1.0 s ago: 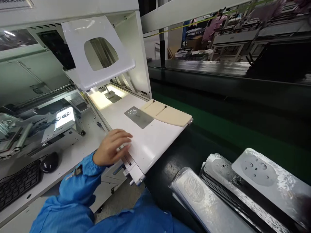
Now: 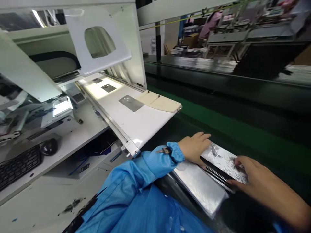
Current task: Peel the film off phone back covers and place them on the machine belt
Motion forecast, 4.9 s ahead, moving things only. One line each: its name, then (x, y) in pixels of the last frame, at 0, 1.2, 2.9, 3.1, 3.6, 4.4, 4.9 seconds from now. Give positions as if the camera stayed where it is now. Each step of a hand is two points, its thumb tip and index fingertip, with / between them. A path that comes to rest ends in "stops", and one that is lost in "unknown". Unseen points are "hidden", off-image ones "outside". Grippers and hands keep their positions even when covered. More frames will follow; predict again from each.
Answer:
grey phone back cover: (225, 162) hidden (181, 124) (138, 112) (141, 115) (145, 112) (142, 112)
left hand: (204, 165)/(208, 147) (185, 171)/(184, 159) (152, 158)/(155, 163) stops

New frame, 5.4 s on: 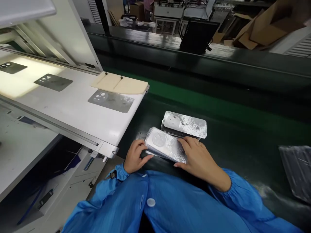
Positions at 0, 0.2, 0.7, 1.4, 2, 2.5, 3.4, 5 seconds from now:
grey phone back cover: (167, 145) (166, 145) (169, 147) (137, 159) (129, 146) (131, 145) (141, 131) (126, 139)
clear plastic film sleeve: hidden hidden hidden hidden hidden (136, 142) (140, 118) hidden
left hand: (150, 153)/(147, 148) (152, 152)/(149, 147) (150, 154)/(148, 148) (137, 160)/(144, 152) (135, 147)/(139, 139) (138, 149)/(138, 137) (140, 143)/(142, 135) (138, 145)/(133, 141)
right hand: (176, 162)/(177, 140) (176, 163)/(177, 140) (180, 152)/(181, 146) (136, 161)/(130, 162) (130, 143)/(129, 142) (136, 137)/(128, 143) (145, 100)/(148, 103) unknown

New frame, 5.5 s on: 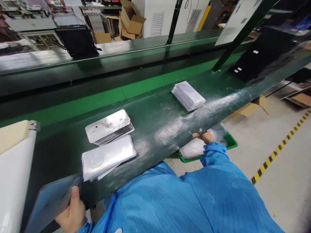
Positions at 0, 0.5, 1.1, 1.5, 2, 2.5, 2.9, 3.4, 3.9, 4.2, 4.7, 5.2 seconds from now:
grey phone back cover: (75, 185) (99, 172) (99, 124) (103, 126) (102, 123) (93, 129) outside outside outside outside outside outside

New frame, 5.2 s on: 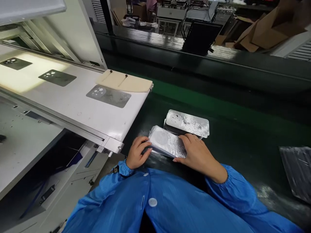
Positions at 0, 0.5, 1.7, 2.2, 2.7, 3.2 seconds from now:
grey phone back cover: (169, 142) (167, 142) (168, 142) (162, 153) (135, 147) (140, 140)
left hand: (149, 148)/(152, 144) (150, 148)/(152, 145) (150, 149)/(152, 145) (149, 170)/(138, 151) (139, 146)/(139, 136) (142, 151)/(143, 134)
right hand: (175, 158)/(179, 137) (176, 159)/(179, 139) (176, 157)/(182, 141) (177, 154)/(173, 155) (132, 156)/(124, 151) (139, 135)/(140, 139)

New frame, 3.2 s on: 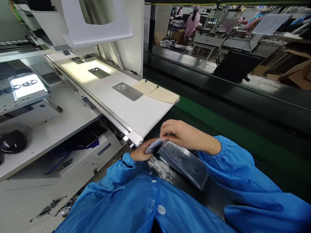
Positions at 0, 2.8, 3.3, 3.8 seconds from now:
grey phone back cover: (155, 145) (137, 134) (145, 138) (151, 141)
left hand: (156, 155)/(160, 140) (152, 148)/(151, 145) (160, 149)/(161, 145) (161, 149)/(165, 144)

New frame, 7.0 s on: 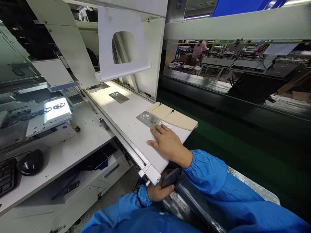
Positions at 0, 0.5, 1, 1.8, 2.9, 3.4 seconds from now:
grey phone back cover: (171, 177) (171, 177) (173, 192) (239, 187) (244, 188) (244, 188)
left hand: (175, 187)/(180, 176) (175, 188)/(178, 174) (178, 195)/(184, 180) (203, 193)/(204, 184) (204, 221)/(197, 200) (205, 222)/(197, 200)
right hand: (148, 141)/(151, 129) (148, 140)/(153, 127) (187, 203)/(172, 198) (258, 202)/(264, 193) (217, 226)/(225, 207) (218, 224)/(229, 214)

